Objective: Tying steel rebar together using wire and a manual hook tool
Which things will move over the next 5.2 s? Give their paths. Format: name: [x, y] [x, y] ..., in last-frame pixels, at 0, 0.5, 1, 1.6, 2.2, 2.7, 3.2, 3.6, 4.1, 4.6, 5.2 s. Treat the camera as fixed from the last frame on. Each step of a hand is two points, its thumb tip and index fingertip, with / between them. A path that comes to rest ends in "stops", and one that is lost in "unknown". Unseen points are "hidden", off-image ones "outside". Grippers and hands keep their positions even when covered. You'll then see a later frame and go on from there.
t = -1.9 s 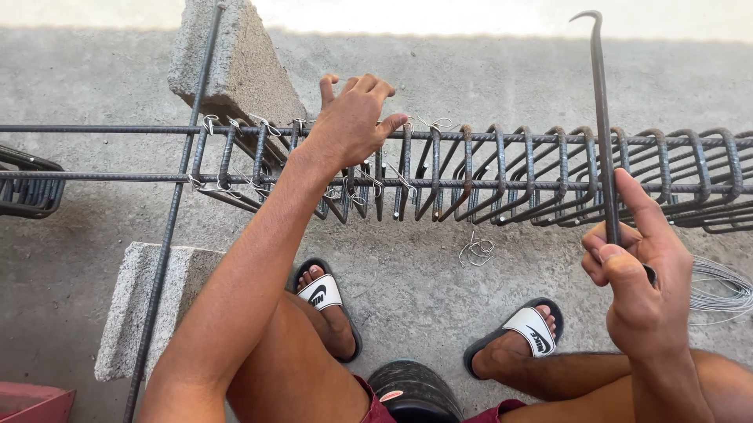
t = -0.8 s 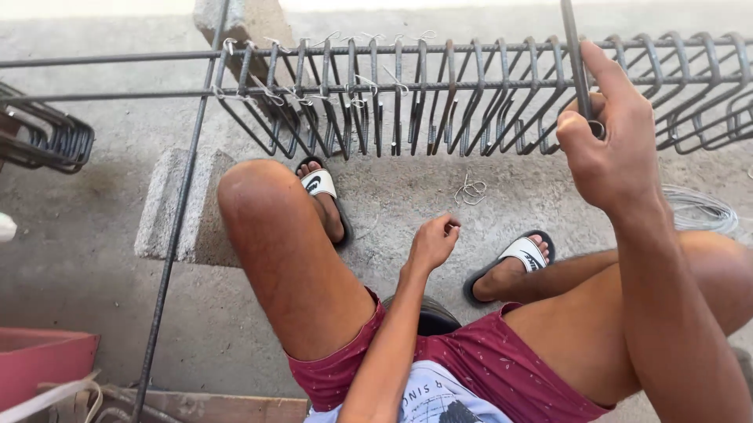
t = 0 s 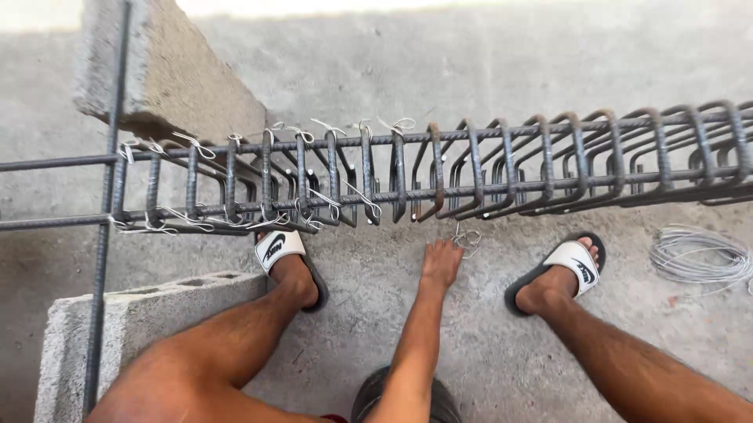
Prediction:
T-handled steel tying hook: hidden hidden [644, 201] [722, 151] [605, 124] [659, 109] [653, 94] [612, 88] [617, 77] [523, 142] [544, 130]
short folded tie wire: [469, 240] [484, 225] hidden hidden hidden hidden hidden hidden [514, 129] [519, 132] [574, 115]
left hand: [453, 258]/[455, 254] [468, 253]/[467, 255] [485, 238]/[485, 239] [496, 310]/[493, 305] outside unknown

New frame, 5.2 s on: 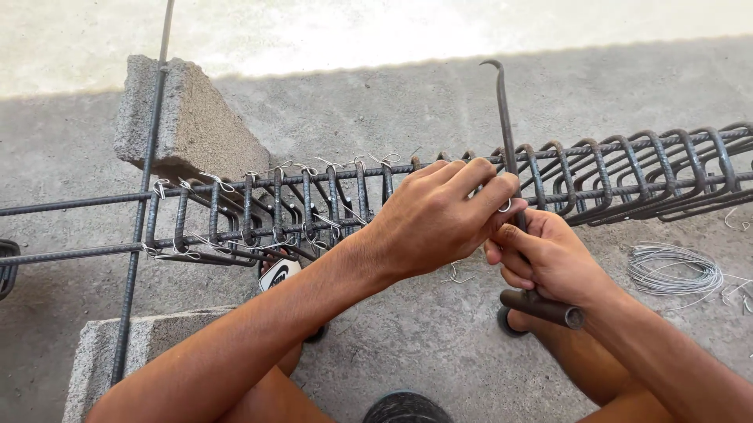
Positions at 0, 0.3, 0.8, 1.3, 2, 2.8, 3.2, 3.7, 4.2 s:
T-handled steel tying hook: [512, 174] [511, 158] [531, 151] [514, 144] [506, 156] [502, 151] [499, 164] [501, 155] [517, 143]
short folded tie wire: [505, 207] [503, 204] [517, 212] [472, 192] [470, 187] [462, 193] [464, 190] [483, 203] [479, 191]
left hand: [506, 201]/[502, 187] [504, 205]/[510, 178] [519, 213]/[519, 175] [479, 142]/[475, 159] [461, 128]/[450, 161] [458, 120]/[460, 179] [464, 130]/[460, 177] [492, 161]/[467, 188] [483, 136]/[447, 177]
right hand: [496, 226]/[498, 237] [490, 230]/[491, 234] [508, 230]/[509, 232] [475, 235]/[476, 227] [475, 224]/[481, 219] [471, 232]/[477, 230] [481, 225]/[481, 229] [484, 204]/[500, 243] [496, 228]/[487, 221]

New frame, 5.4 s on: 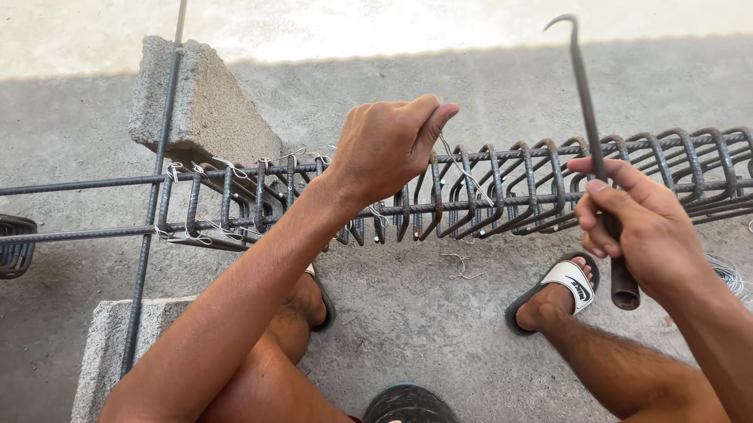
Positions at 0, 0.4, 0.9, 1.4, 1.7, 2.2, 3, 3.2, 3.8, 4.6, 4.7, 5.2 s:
T-handled steel tying hook: [594, 143] [643, 150] [618, 179] [530, 224] [485, 238] [470, 207] [510, 236] [490, 230] [448, 205] [443, 208] stops
short folded tie wire: [464, 172] [454, 183] [481, 208] [436, 213] [420, 229] [432, 226] [458, 251] [445, 246] [424, 234] [423, 226] stops
left hand: [448, 111]/[423, 140] [446, 122]/[418, 155] [487, 142]/[448, 172] [449, 152]/[417, 171] [433, 162]/[398, 182] [436, 160]/[408, 184] [393, 179]/[378, 192] [390, 184]/[376, 195] [384, 194]/[394, 197] [395, 193]/[386, 189] [401, 189]/[393, 189] [401, 179]/[390, 184]
right hand: [596, 185]/[569, 168] [625, 196]/[611, 191] [621, 214]/[594, 196] [526, 253]/[516, 248] [487, 260]/[475, 255] [452, 241]/[452, 238] [488, 285]/[487, 276] [473, 280]/[473, 269] [429, 246]/[449, 251] [431, 247]/[445, 249] stops

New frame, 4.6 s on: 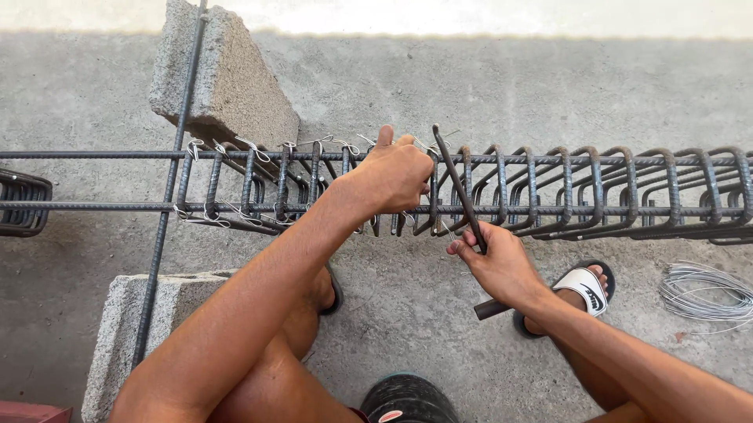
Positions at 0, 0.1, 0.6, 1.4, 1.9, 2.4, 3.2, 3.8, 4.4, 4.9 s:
T-handled steel tying hook: [468, 211] [468, 211] [464, 209] [466, 197] [456, 191] [464, 179] [465, 178] [466, 177] [470, 175] [491, 171]
short folded tie wire: [446, 228] [447, 228] [448, 227] [445, 221] [441, 213] [443, 206] hidden hidden hidden hidden
left hand: [420, 191]/[411, 186] [427, 187]/[418, 187] [429, 177]/[417, 182] [428, 181]/[416, 172] [408, 181]/[416, 170] [417, 175]/[419, 170] [424, 180]/[422, 179] [425, 185]/[432, 189] [437, 195]/[437, 198] [456, 206]/[426, 202]
right hand: [452, 250]/[466, 253] [451, 248]/[465, 251] [454, 252]/[462, 251] [452, 242]/[459, 235] [442, 232]/[448, 225] [454, 221]/[455, 211] [450, 213]/[456, 203] [446, 208]/[456, 199] [448, 197]/[464, 193] [491, 183]/[473, 181]

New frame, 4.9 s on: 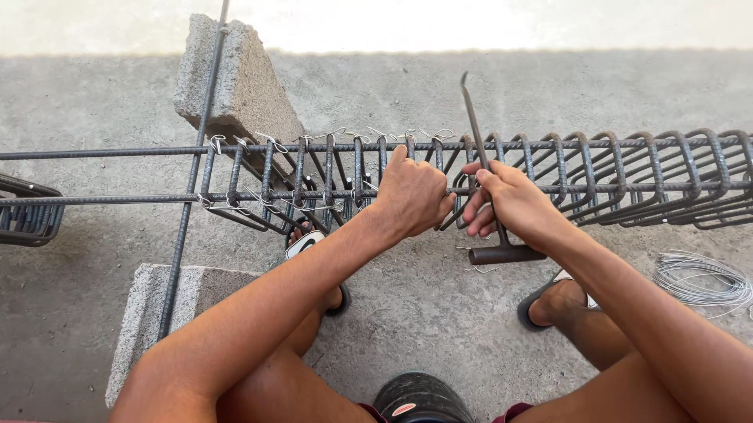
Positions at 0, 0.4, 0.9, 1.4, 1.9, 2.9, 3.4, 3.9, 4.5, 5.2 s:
T-handled steel tying hook: [484, 160] [475, 177] [471, 179] [525, 191] [569, 222] [486, 265] [488, 255] [487, 259] [492, 252] [541, 220]
left hand: [452, 197]/[423, 194] [455, 193]/[422, 196] [453, 194]/[424, 196] [447, 192]/[417, 200] [436, 187]/[413, 191] [440, 199]/[414, 207] [437, 194]/[417, 203] [431, 191]/[415, 199] [429, 189]/[415, 193] [430, 182]/[423, 193]
right hand: [484, 171]/[467, 171] [479, 192]/[474, 173] [471, 199]/[469, 175] [541, 195]/[499, 183] [565, 280]/[550, 288] [516, 310]/[506, 268] [514, 297]/[507, 250] [506, 292]/[505, 262] [531, 339]/[526, 274] [639, 273]/[642, 198]

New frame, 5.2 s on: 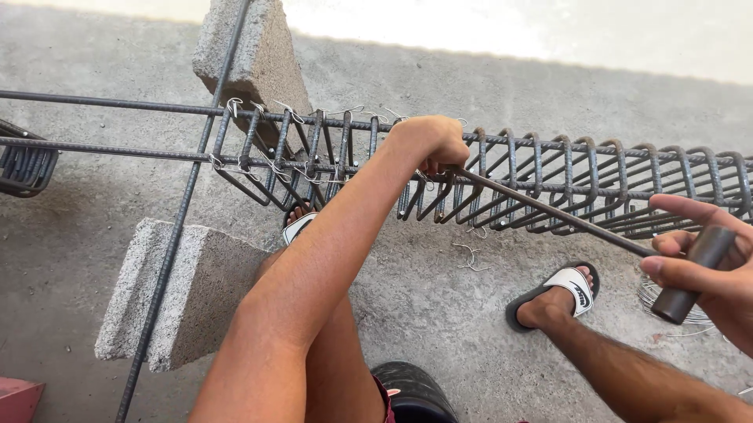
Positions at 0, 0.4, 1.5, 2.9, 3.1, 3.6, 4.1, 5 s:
T-handled steel tying hook: [559, 214] [549, 222] [560, 209] [540, 244] [541, 243] [543, 243] [530, 245] [492, 254]
right hand: [653, 270]/[661, 199] [651, 277]/[613, 233] [621, 229]/[610, 202] [613, 313]/[625, 272] [564, 302]/[610, 305] [570, 311]/[621, 325] [569, 316]/[551, 306] [510, 292]/[499, 271]

